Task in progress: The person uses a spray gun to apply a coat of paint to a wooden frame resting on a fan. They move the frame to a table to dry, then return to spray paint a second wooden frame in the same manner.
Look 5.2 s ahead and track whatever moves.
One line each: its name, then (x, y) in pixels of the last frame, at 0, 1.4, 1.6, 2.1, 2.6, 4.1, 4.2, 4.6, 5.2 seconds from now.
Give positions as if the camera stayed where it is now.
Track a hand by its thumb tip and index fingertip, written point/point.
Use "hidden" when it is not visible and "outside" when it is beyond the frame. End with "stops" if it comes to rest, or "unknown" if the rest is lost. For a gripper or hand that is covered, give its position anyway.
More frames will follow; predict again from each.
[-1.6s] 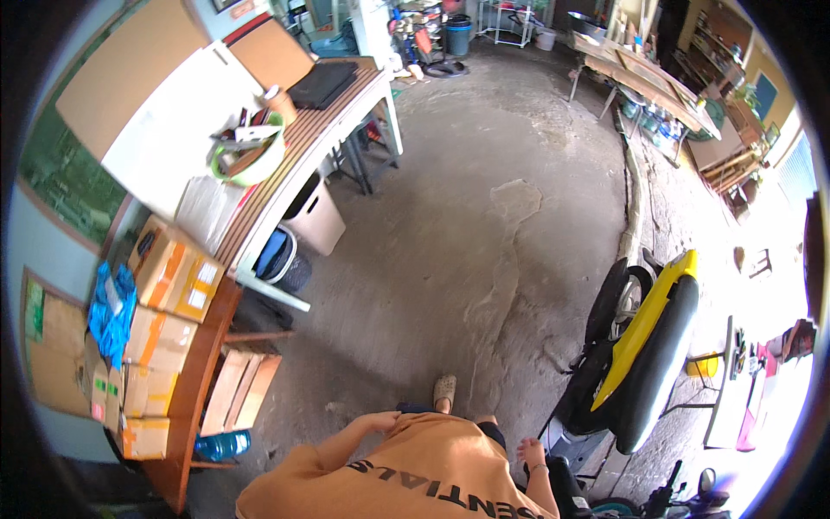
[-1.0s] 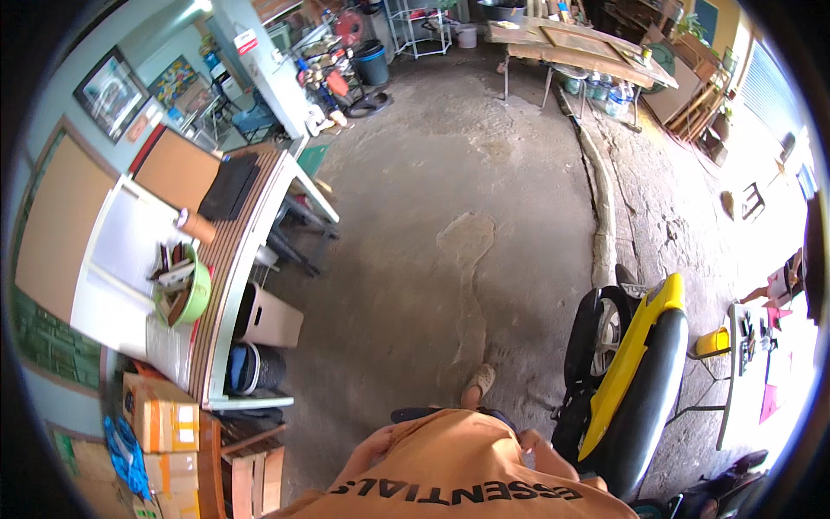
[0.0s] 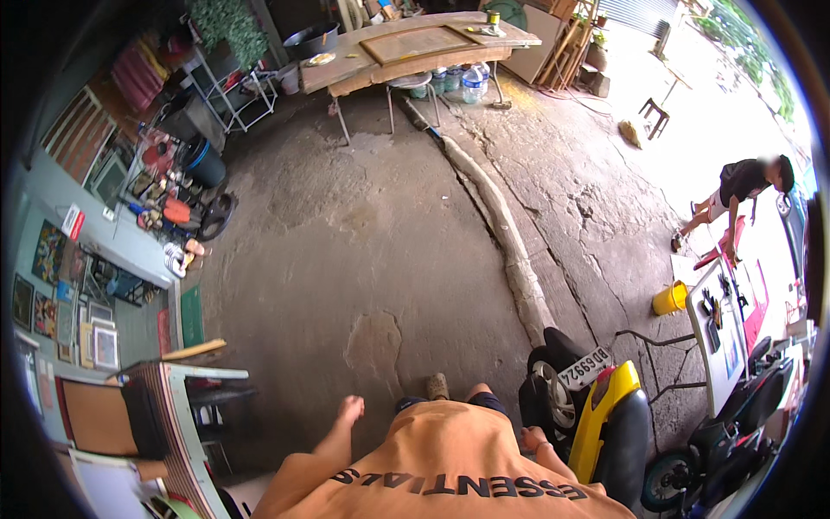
left hand: (362, 397)/(363, 402) (403, 185)/(404, 192) (393, 144)/(394, 151) (364, 182)/(364, 192) (360, 116)/(364, 122) (384, 73)/(384, 82) (385, 69)/(386, 78) (389, 89)/(388, 95) (355, 120)/(356, 125)
right hand: (521, 429)/(521, 434) (508, 214)/(512, 222) (492, 178)/(494, 185) (437, 135)/(441, 140) (431, 113)/(433, 118) (406, 120)/(405, 127) (406, 121)/(404, 128) (408, 119)/(407, 125) (416, 111)/(415, 118)

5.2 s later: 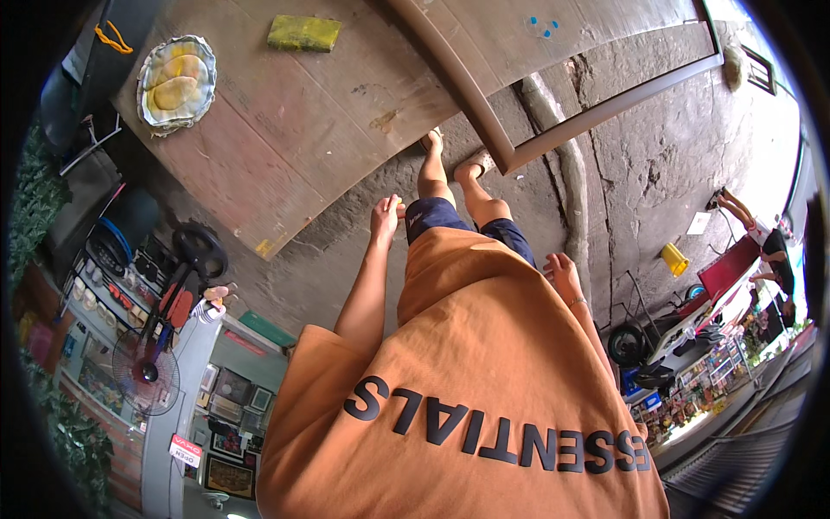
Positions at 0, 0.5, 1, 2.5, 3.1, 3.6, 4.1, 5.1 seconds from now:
brown wooden picture frame: (551, 45) (551, 45) (551, 45) outside outside (502, 181) (712, 113) hidden
left hand: (395, 194)/(401, 199) (408, 170)/(414, 176) (411, 161)/(415, 169) (359, 179)/(380, 178) (341, 395)/(351, 352) (394, 415)/(408, 381) (481, 379)/(488, 335) unknown
right hand: (551, 255)/(546, 259) (553, 246)/(547, 250) (544, 260)/(538, 263) (693, 21)/(683, 35) (686, 27)/(672, 42) (695, 54)/(678, 65) (734, 129)/(719, 130) (767, 225)/(761, 217)

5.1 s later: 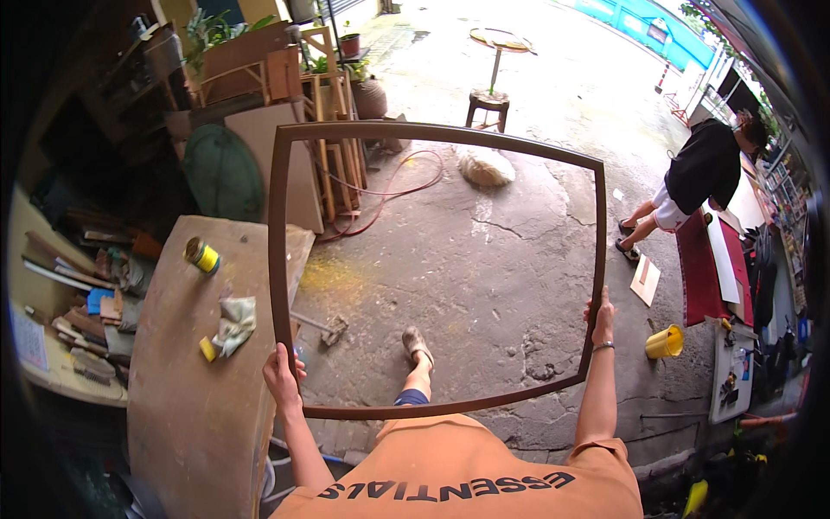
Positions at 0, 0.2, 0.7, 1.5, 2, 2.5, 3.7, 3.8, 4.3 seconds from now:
brown wooden picture frame: (441, 270) (467, 206) (500, 123) (504, 41) (505, 37) (508, 42) (498, 42) stops
left hand: (279, 343)/(294, 357) (319, 252)/(332, 271) (392, 129)/(397, 146) (430, 46)/(434, 55) (444, 35)/(447, 43) (453, 40)/(455, 48) (504, 146)/(514, 149) (517, 150)/(525, 155) (415, 128)/(422, 133)
right hand: (607, 287)/(592, 302) (621, 254)/(607, 270) (618, 184)/(610, 198) (574, 55)/(573, 65) (561, 49)/(561, 57) (554, 52)/(555, 58) (543, 38)/(548, 40) (529, 29)/(529, 29) (465, 65)/(462, 64)

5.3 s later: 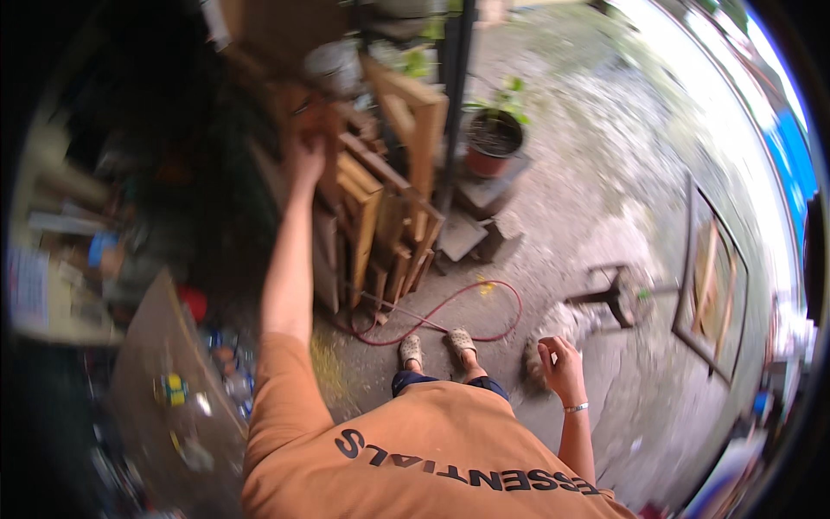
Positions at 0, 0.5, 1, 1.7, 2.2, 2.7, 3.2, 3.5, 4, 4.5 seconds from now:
paint spray gun with metal cup: (324, 91) (313, 65) (578, 386) (680, 504) (728, 463) (740, 435) (761, 409) (785, 371) hidden (784, 344)
red air hose: (441, 318) (473, 339) (554, 454) outside (677, 480) (684, 460) (687, 441) (683, 437) (683, 431) (693, 449)
left hand: (319, 136)/(307, 132) (311, 121)/(306, 117) (519, 420)/(522, 386) (617, 508)/(632, 493) (707, 457)/(713, 447) (718, 431)/(716, 426) (669, 414)/(663, 414) (631, 421)/(626, 429) (572, 424)/(566, 435) (552, 459)/(552, 459)
right hand: (542, 346)/(543, 346) (499, 412)/(505, 410) (528, 468)/(584, 433) (652, 510)/(660, 501) (711, 477)/(706, 461) (725, 455)/(716, 438) (747, 432)/(743, 414) (774, 386)/(774, 368) (801, 337)/(798, 327) (775, 369)/(770, 357)

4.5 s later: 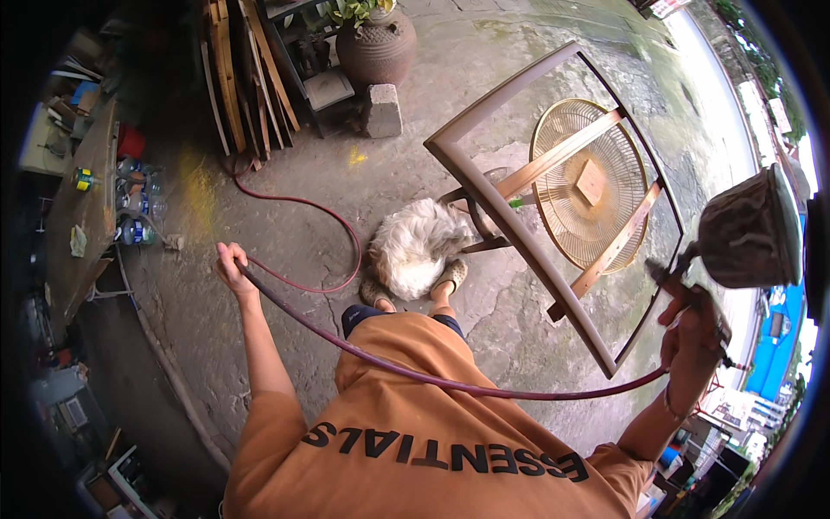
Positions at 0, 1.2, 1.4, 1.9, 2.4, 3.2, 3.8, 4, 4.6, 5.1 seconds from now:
paint spray gun with metal cup: (724, 259) (687, 198) (679, 153) (680, 97) (723, 97) (712, 61) (689, 98) (681, 159) (722, 198) (673, 167)
red air hose: (402, 371) (446, 337) (470, 308) (552, 245) (582, 190) (558, 189) (513, 320) (489, 359) (466, 338) (503, 345)
left hand: (219, 245)/(238, 265) (202, 250)/(227, 269) (197, 262)/(224, 281) (203, 281)/(243, 295) (234, 262)/(267, 283) (252, 278)/(281, 296) (180, 298)/(218, 309) (171, 299)/(210, 309) (174, 295)/(211, 305) (165, 291)/(208, 302)
right hand: (693, 310)/(683, 288) (661, 245)/(660, 237) (662, 182)/(656, 172) (664, 110)/(655, 108) (704, 97)/(698, 90) (691, 57)/(687, 69) (677, 133)/(668, 123) (662, 222)/(655, 213) (695, 218)/(689, 210) (653, 204)/(647, 193)

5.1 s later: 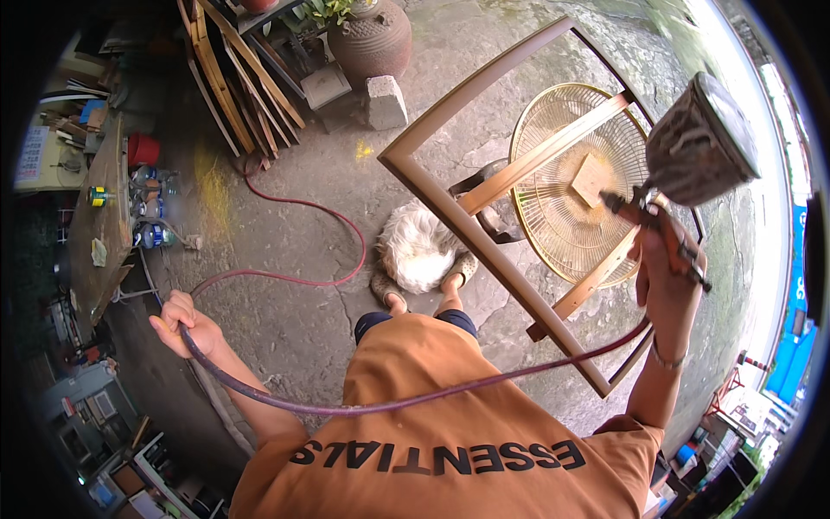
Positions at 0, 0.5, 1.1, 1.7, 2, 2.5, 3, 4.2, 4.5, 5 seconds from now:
paint spray gun with metal cup: (677, 179) (690, 83) (741, 88) (746, 58) (718, 36) (671, 251) (691, 146) (693, 119) (538, 360) (416, 509)
red air hose: (396, 404) (487, 309) (534, 258) (498, 238) (418, 284) (354, 410) (369, 359) (341, 344) (215, 346) (191, 353)
left hand: (151, 320)/(187, 325) (168, 342)/(206, 346) (186, 327)/(223, 332) (201, 330)/(235, 336) (197, 331)/(229, 340) unknown
right hand: (643, 231)/(640, 211) (670, 99)/(660, 93) (721, 91)/(712, 87) (725, 62)/(716, 49) (711, 43)/(703, 50) (648, 328)/(628, 309) (671, 177)/(659, 181) (678, 171)/(663, 192) (446, 396)/(473, 381) (350, 518)/(398, 468)

